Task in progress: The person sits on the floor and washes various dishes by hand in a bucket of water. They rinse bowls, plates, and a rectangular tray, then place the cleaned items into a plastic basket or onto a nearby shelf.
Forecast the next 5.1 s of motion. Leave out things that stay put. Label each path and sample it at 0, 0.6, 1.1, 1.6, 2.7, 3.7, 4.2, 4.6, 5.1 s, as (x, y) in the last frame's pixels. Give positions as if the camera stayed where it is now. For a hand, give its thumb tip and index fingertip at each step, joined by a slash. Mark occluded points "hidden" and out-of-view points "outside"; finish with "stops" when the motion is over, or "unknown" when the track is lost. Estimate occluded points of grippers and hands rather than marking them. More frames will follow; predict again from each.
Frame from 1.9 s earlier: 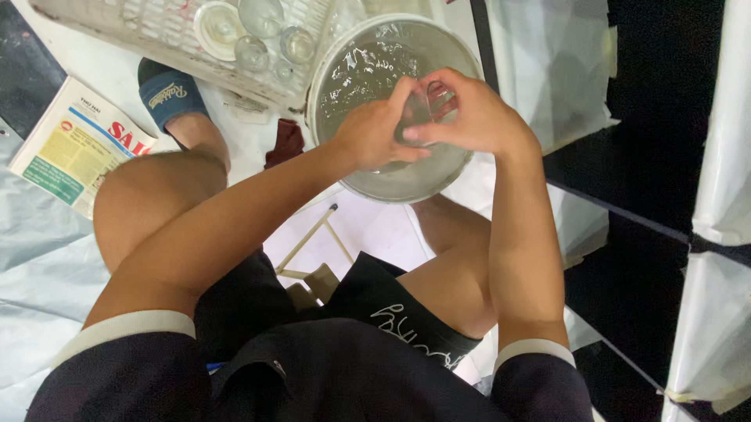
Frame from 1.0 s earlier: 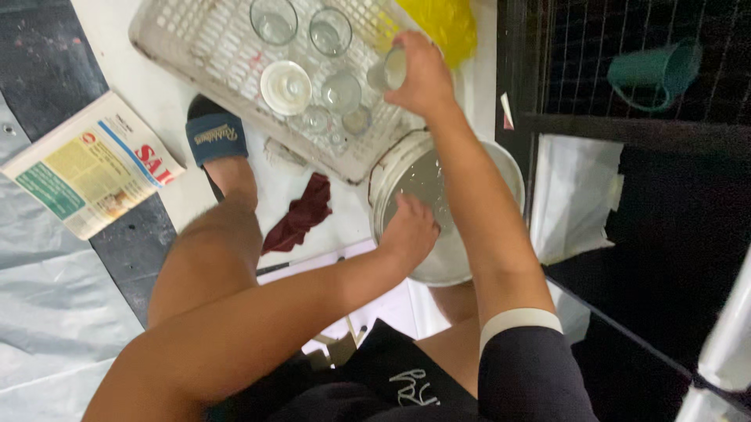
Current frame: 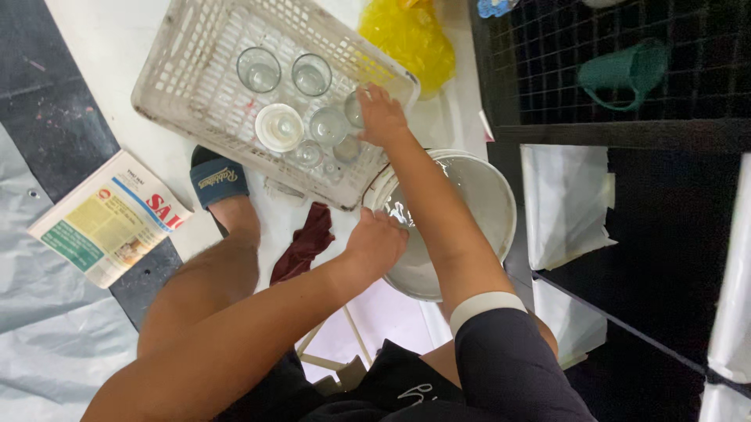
tall clear drinking glass: (357, 109) (326, 146) stops
small plain white saucer: hidden hidden hidden hidden outside outside outside outside (415, 304)
left hand: (387, 245)/(392, 236) (384, 239)/(385, 221) outside outside (344, 276)/(369, 252) (336, 281)/(359, 259) (337, 283)/(359, 261) (346, 293)/(367, 271) (383, 246)/(381, 251)
right hand: (362, 138)/(361, 87) (417, 182)/(420, 154) (428, 268)/(438, 244) (398, 300)/(410, 273) (527, 298)/(542, 272) outside outside outside (410, 367)/(413, 371)

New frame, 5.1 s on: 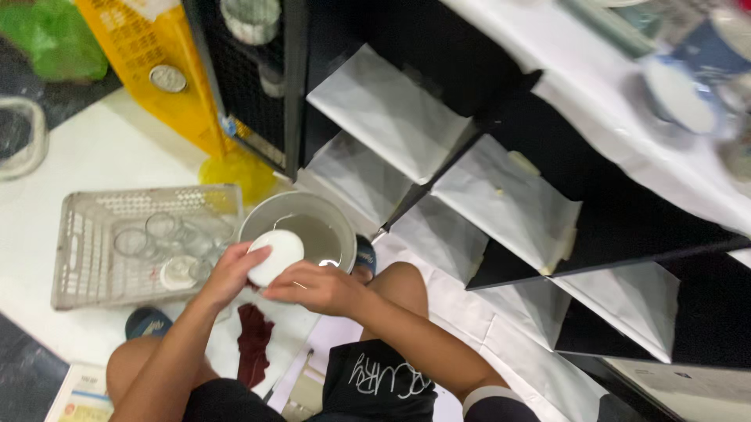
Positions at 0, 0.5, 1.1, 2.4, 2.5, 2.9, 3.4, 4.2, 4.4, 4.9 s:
small plain white saucer: (275, 257) (313, 222) (328, 238) (307, 209) (307, 210) (311, 212) (310, 209) (322, 227) (320, 219) (307, 213)
left hand: (263, 245)/(275, 252) (287, 244)/(280, 241) (305, 260)/(300, 263) (304, 210)/(295, 193) (300, 212)/(297, 200) (308, 215)/(297, 198) (303, 239)/(291, 219) (289, 234)/(285, 225) (288, 225)/(283, 215) (302, 213)/(292, 202)
right hand: (285, 294)/(268, 289) (316, 214)/(317, 215) (328, 229)/(334, 229) (315, 208)/(315, 201) (314, 201)/(311, 202) (313, 203)/(313, 201) (323, 209)/(304, 201) (326, 221)/(327, 213) (328, 215)/(327, 207) (315, 201)/(312, 204)

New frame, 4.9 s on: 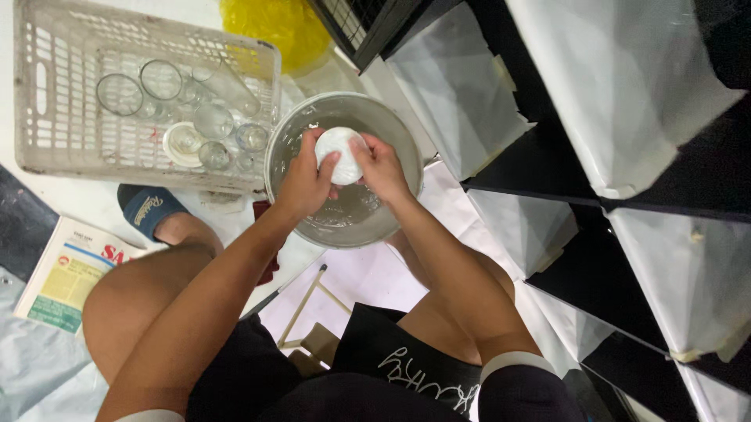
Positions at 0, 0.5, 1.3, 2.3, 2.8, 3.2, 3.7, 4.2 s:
small plain white saucer: (341, 155) (345, 155) (351, 169) (352, 183) (362, 173) (361, 169) (357, 164) (355, 162)
left hand: (338, 154)/(327, 134) (339, 153)/(334, 141) (332, 200)/(326, 182) (349, 185)/(334, 165) (365, 182)/(354, 149) (344, 186)/(343, 146) (331, 181)/(333, 169) (331, 181)/(333, 171)
right hand: (352, 140)/(344, 140) (359, 145)/(347, 143) (369, 171)/(355, 159) (358, 177)/(354, 170) (368, 169)/(359, 157) (365, 164)/(358, 152) stops

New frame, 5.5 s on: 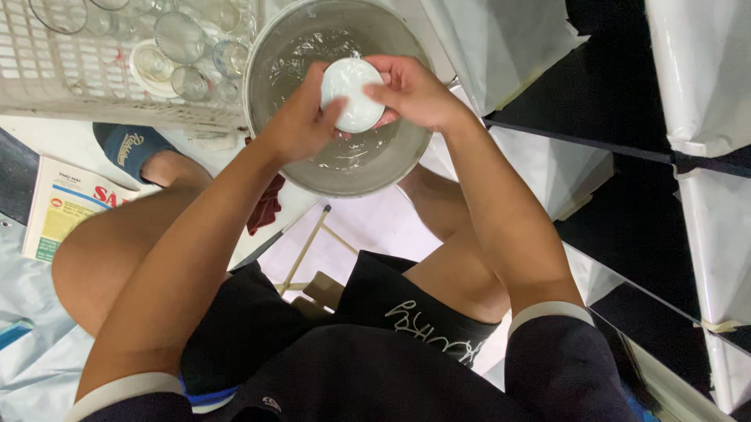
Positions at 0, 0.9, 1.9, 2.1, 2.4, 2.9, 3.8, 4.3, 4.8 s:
small plain white saucer: (353, 95) (354, 88) (356, 93) (356, 83) (359, 78) (361, 76) (411, 173) hidden hidden
left hand: (349, 102)/(341, 72) (325, 127)/(317, 99) (310, 126)/(311, 103) (307, 122)/(310, 104) (316, 133)/(310, 107) (336, 112)/(309, 109) (364, 158)/(375, 179) (443, 246)/(457, 208) (475, 288)/(484, 244)
right hand: (365, 85)/(351, 71) (360, 93)/(363, 76) (359, 87)/(362, 73) (362, 82)/(364, 68) (361, 78)/(363, 62) (361, 70)/(370, 53) (432, 226)/(424, 222) unknown

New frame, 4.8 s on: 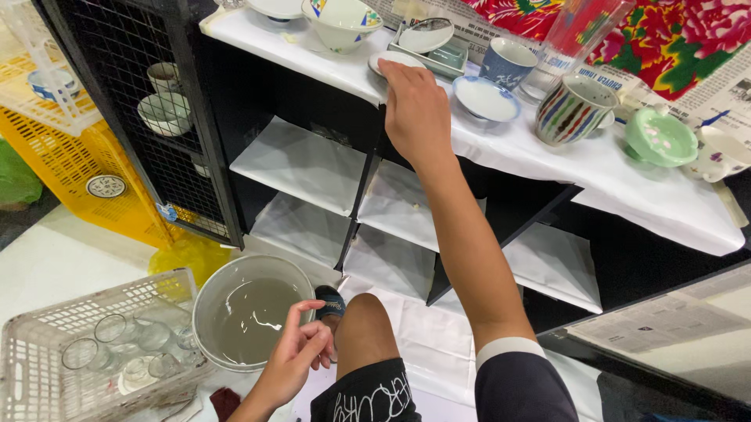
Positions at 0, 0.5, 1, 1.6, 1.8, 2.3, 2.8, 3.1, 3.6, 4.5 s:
white saucer with dark patterned edge: (426, 35) (426, 30) (426, 15) (271, 142) (211, 289) (253, 283) (289, 296) (280, 293) (265, 286) (264, 281)
left hand: (324, 333)/(324, 309) (348, 333)/(347, 306) (336, 332)/(333, 304) (259, 310)/(272, 294) (203, 322)/(213, 324) (247, 315)/(238, 311) (255, 319)/(247, 314) (245, 314)/(242, 310) (255, 284)/(242, 278) (261, 305)/(248, 271)
right hand: (386, 86)/(379, 61) (436, 26)/(441, 9) (438, 15)/(441, 15) (317, 156)/(303, 145) (236, 274)/(221, 273) (254, 280)/(256, 272) (287, 292)/(288, 289) (283, 288)/(281, 286) (272, 280)/(272, 277) (274, 278)/(260, 272)

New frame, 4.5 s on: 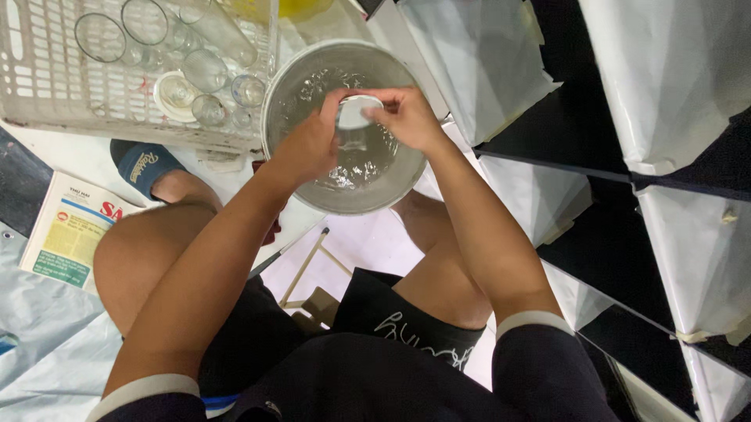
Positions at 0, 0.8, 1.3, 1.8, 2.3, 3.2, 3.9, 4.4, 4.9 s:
white saucer with dark patterned edge: (358, 113) (343, 120) (343, 103) (356, 112) (365, 113) (353, 119) (350, 117) (377, 120) (373, 117)
left hand: (339, 140)/(346, 87) (314, 127)/(310, 112) (336, 108)/(318, 83) (350, 117)/(342, 83) (362, 128)/(352, 94) (332, 128)/(325, 98) (344, 111)/(321, 91) (367, 118)/(364, 98) (363, 118)/(357, 84)
right hand: (367, 113)/(355, 94) (351, 117)/(347, 109) (358, 99)/(354, 96) (363, 108)/(357, 100) (371, 111)/(363, 96) (363, 111)/(362, 101) (362, 111)/(356, 105) (386, 106)/(372, 105) (382, 107)/(367, 98)

